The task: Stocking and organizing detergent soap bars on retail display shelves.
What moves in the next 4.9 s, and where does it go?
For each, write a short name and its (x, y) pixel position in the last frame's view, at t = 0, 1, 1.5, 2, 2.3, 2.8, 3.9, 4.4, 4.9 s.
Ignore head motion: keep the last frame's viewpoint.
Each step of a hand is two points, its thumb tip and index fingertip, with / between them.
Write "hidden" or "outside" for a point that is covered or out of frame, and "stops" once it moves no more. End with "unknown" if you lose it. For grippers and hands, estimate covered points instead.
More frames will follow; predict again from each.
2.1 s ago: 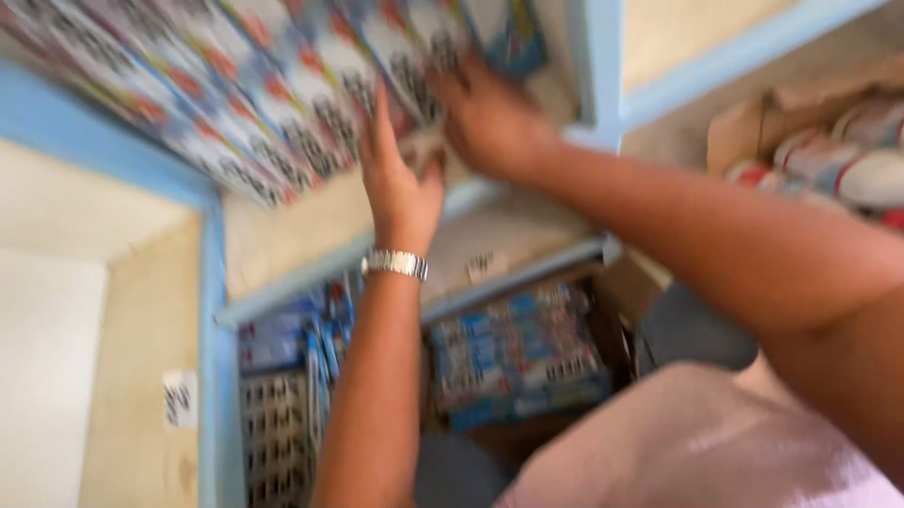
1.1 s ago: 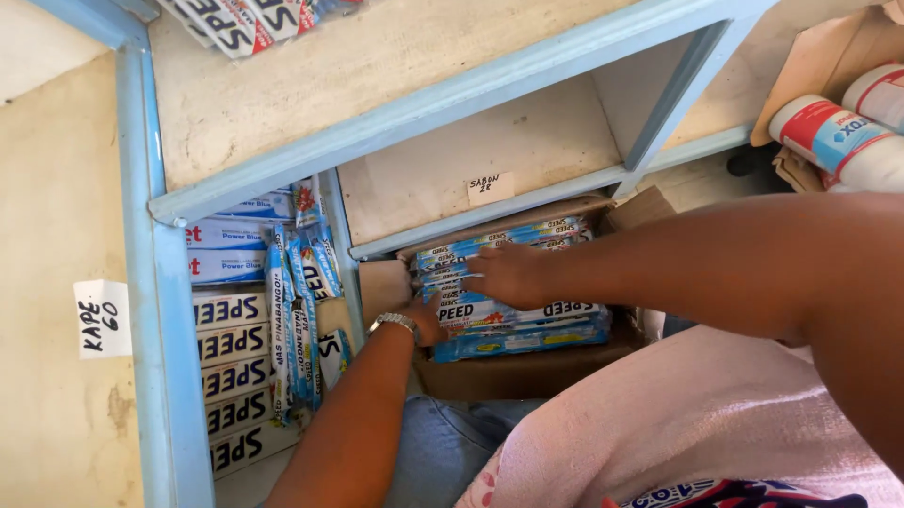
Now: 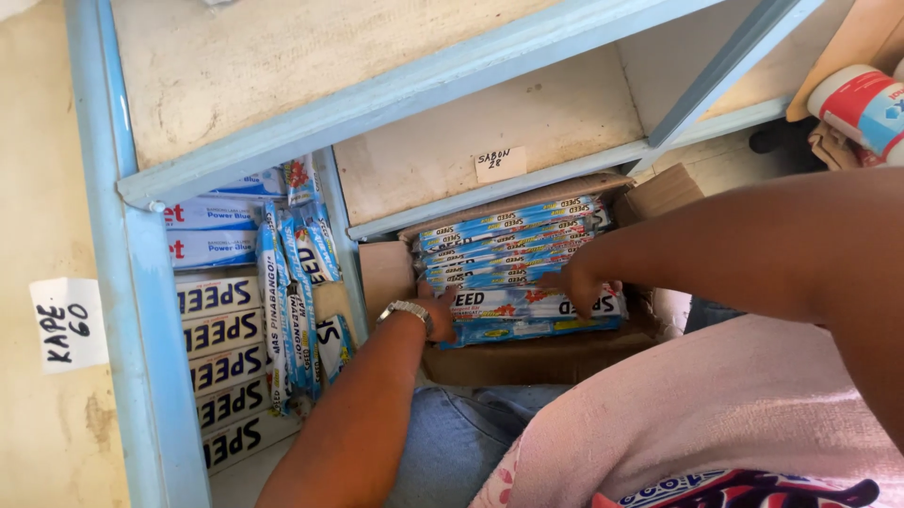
white and blue Speed detergent bar: (525, 302) (519, 281) (513, 257) (443, 232) (429, 223) (406, 227) (303, 18) outside outside
left hand: (455, 345)/(448, 285) (440, 306)/(443, 277) (435, 254)/(434, 233) (309, 201)/(319, 190) (255, 216)/(266, 208) (189, 237)/(220, 223) (350, 113)/(55, 20) outside outside
right hand: (583, 323)/(540, 282) (565, 276)/(525, 238) (527, 261)/(514, 244) (479, 249)/(464, 232) (492, 233)/(469, 195) (544, 225)/(484, 195) (504, 133)/(434, 85) (494, 0)/outside outside

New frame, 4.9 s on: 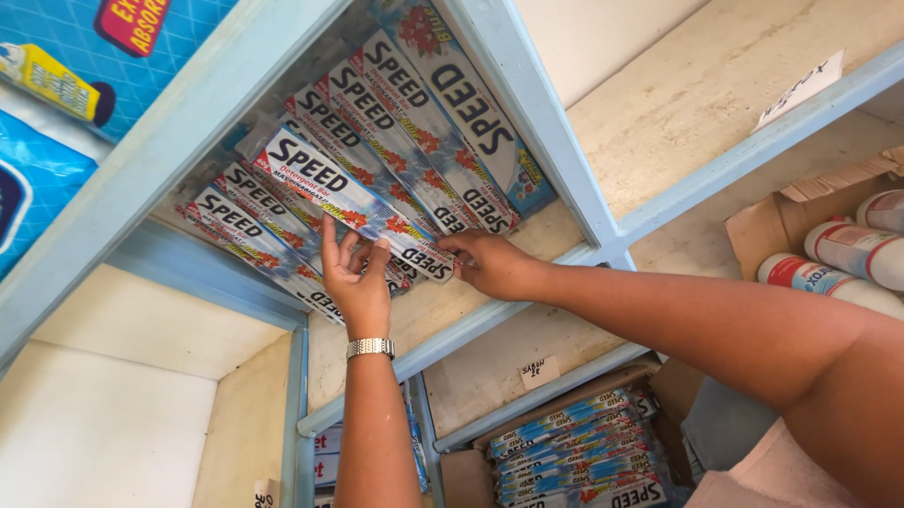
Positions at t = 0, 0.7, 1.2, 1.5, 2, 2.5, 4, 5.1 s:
white and blue Speed detergent bar: (359, 206) (361, 179) (367, 176) (362, 176) (361, 191) (362, 251) stops
white and blue Speed detergent bar: (586, 498) (586, 498) (586, 498) (586, 498) (586, 498) (586, 498) (601, 484) (609, 473)
left hand: (387, 244)/(328, 213) (385, 217)/(336, 185) (396, 218)/(356, 193) (447, 257)/(380, 219) (446, 256)/(382, 220) (428, 330)/(406, 307) (550, 506)/(547, 501) (540, 468)/(545, 480)
right hand: (460, 270)/(440, 244) (455, 263)/(434, 226) (452, 266)/(434, 220) (453, 268)/(431, 220) (456, 275)/(427, 231) (456, 309)/(413, 310) (641, 480)/(604, 496) (650, 499)/(622, 501)

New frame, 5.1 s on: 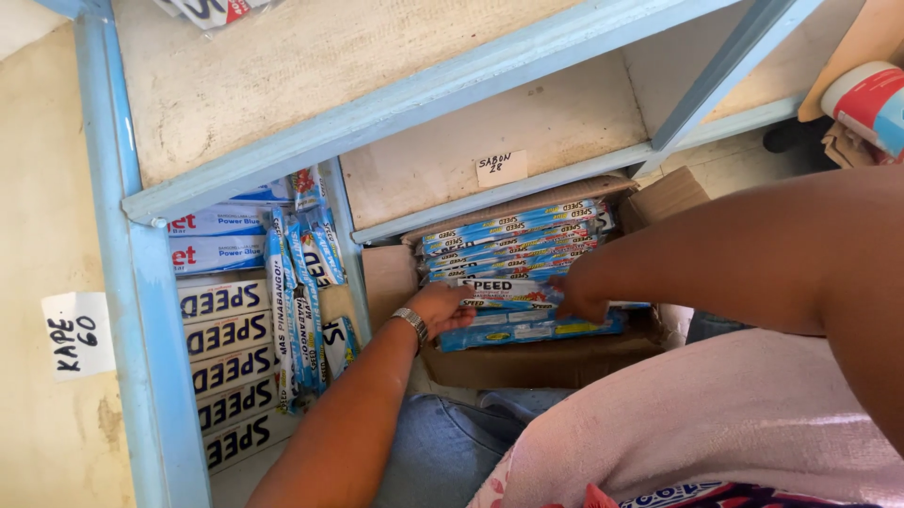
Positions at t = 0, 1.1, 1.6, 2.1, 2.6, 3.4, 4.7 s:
white and blue Speed detergent bar: (534, 292) (460, 228) (401, 208) (387, 234) (239, 172) outside outside
left hand: (471, 287)/(472, 297) (361, 182)/(372, 187) (255, 191)/(273, 190) (245, 250)/(261, 239) (278, 218)/(179, 174) outside outside
right hand: (595, 324)/(557, 322) (470, 240)/(464, 204) (456, 216)/(459, 200) (478, 228)/(460, 207) (423, 225)/(387, 213) (385, 14)/outside (370, 15)/outside

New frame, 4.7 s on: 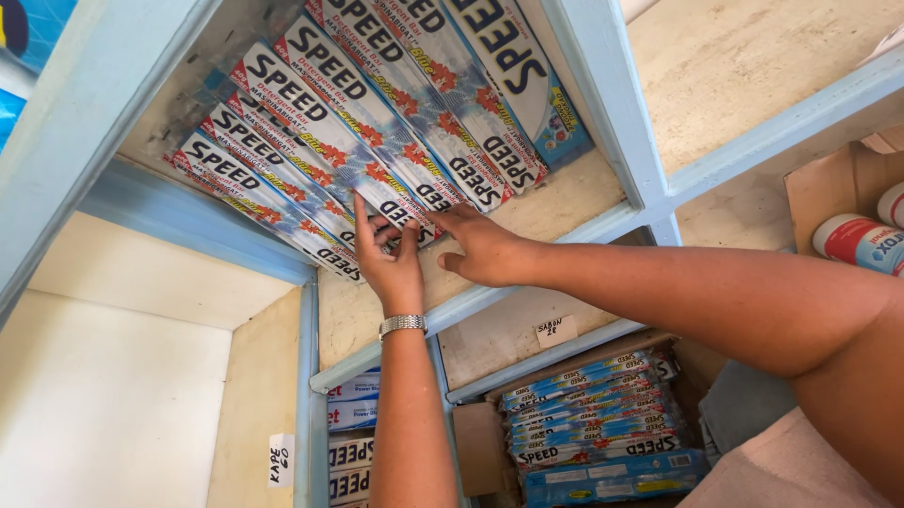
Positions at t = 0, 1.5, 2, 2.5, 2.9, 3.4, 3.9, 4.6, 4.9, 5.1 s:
white and blue Speed detergent bar: (331, 148) (214, 156) stops
Speed detergent bar with blue back: (614, 478) (614, 478) (614, 478) (608, 482) (613, 484) (616, 488) (613, 469) (580, 404) (579, 387) (568, 379)
left hand: (417, 225)/(357, 195) (408, 287)/(359, 275) (519, 427)/(515, 408) (550, 496)/(519, 505) (551, 499)/(541, 459) outside/(537, 463) (547, 471)/(556, 463) (520, 412)/(518, 415) (509, 395)/(511, 400) (494, 397)/(496, 395)
right hand: (443, 264)/(429, 210) (453, 322)/(405, 317) (554, 395)/(524, 412) (686, 454)/(662, 444) (697, 461)/(675, 447) (752, 485)/(728, 464) (688, 470)/(676, 447) (642, 408)/(643, 388) (628, 385)/(637, 376) (644, 366)/(638, 361)

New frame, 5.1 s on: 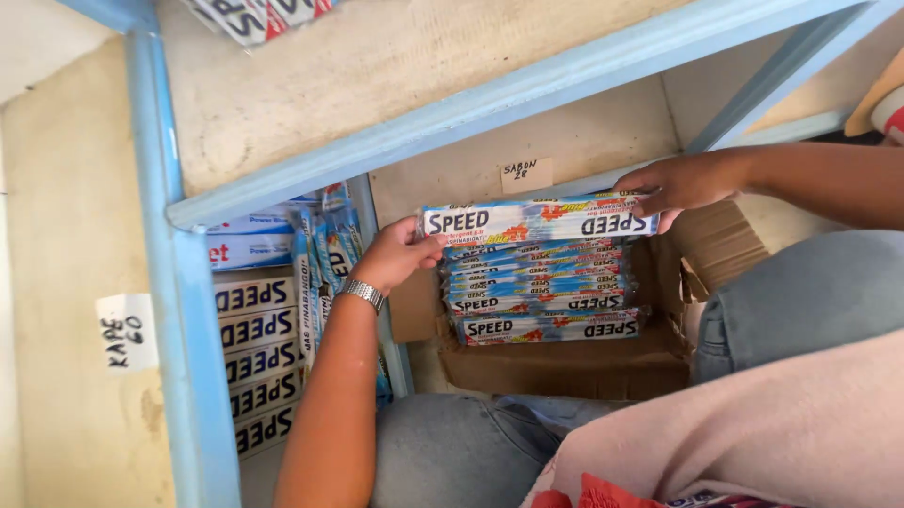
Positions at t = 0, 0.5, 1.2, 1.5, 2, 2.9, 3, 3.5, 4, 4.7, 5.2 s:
Speed detergent bar with blue back: (540, 222) (577, 198) outside outside outside outside outside outside outside outside outside
left hand: (442, 238)/(442, 237) (394, 242)/(405, 236) outside outside outside outside outside outside outside outside (330, 140)/(275, 97)
right hand: (629, 213)/(613, 208) (757, 205)/(707, 181) (637, 221)/(593, 167) (485, 83)/outside outside (400, 18)/outside (394, 23)/outside (380, 21)/outside (389, 11)/outside (397, 20)/outside (362, 107)/(294, 76)

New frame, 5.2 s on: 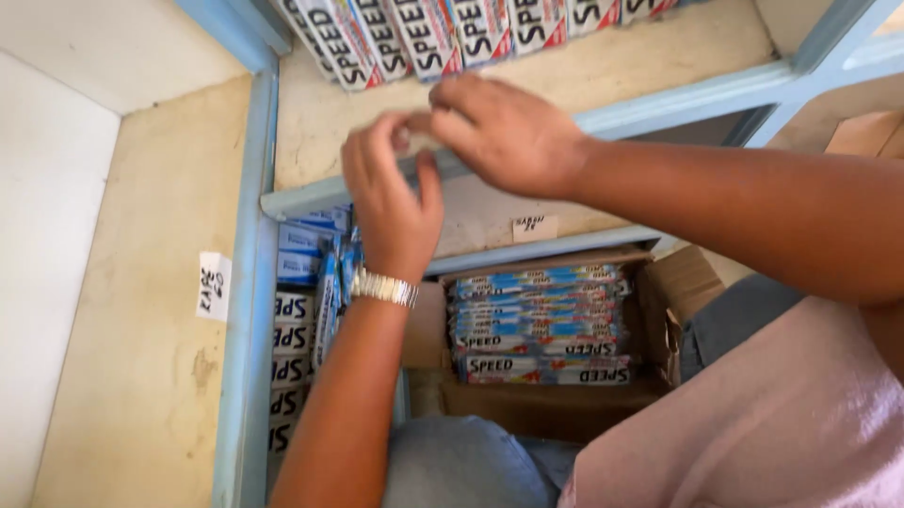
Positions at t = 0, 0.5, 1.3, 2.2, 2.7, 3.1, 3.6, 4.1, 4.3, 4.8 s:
white and blue Speed detergent bar: (537, 344) (537, 344) (548, 345) (548, 330) (536, 300) (527, 283) (524, 264) (520, 276) (514, 273) (461, 203)
left hand: (423, 155)/(403, 122) (466, 268)/(486, 257) (470, 346)/(474, 333) (482, 323)/(485, 314) (474, 300)/(459, 286) (455, 271)/(452, 268) (444, 247)/(438, 239) (449, 301)/(432, 274) (439, 299)/(426, 265) (426, 210)/(390, 147)
right hand: (451, 135)/(421, 111) (578, 285)/(551, 284) (621, 351)/(606, 334) (633, 361)/(605, 354) (606, 320)/(593, 292) (595, 304)/(582, 293) (584, 289)/(578, 284) (575, 279)/(567, 268) (582, 273)/(569, 265) (550, 284)/(528, 278)

